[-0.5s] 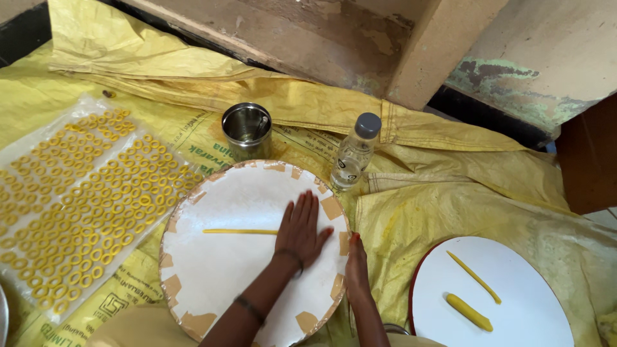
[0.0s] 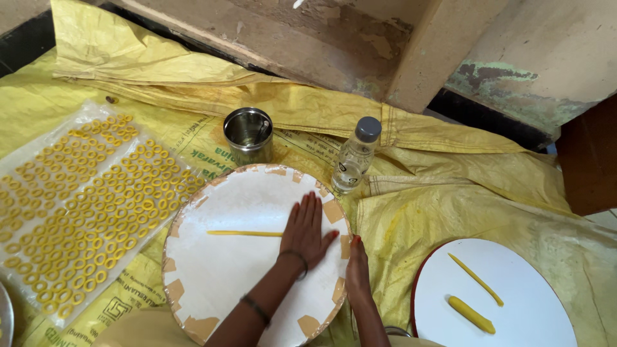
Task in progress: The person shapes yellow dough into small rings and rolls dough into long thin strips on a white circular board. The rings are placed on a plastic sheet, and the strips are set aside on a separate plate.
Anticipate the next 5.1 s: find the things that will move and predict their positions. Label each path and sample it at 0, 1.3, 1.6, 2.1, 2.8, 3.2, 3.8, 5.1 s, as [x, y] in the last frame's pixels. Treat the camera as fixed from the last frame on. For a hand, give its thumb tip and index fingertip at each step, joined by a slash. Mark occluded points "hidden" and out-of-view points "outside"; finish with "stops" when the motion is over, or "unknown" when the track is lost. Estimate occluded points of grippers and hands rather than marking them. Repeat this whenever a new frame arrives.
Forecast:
thin yellow dough strip: [260, 233] [260, 257] [261, 251] [268, 221] [272, 231] [273, 226] [272, 255] [279, 227]
left hand: [338, 230]/[317, 196] [338, 287]/[325, 246] [339, 270]/[328, 231] [320, 204]/[300, 172] [324, 224]/[306, 190] [325, 213]/[307, 180] [299, 258]/[281, 221] [311, 207]/[294, 173]

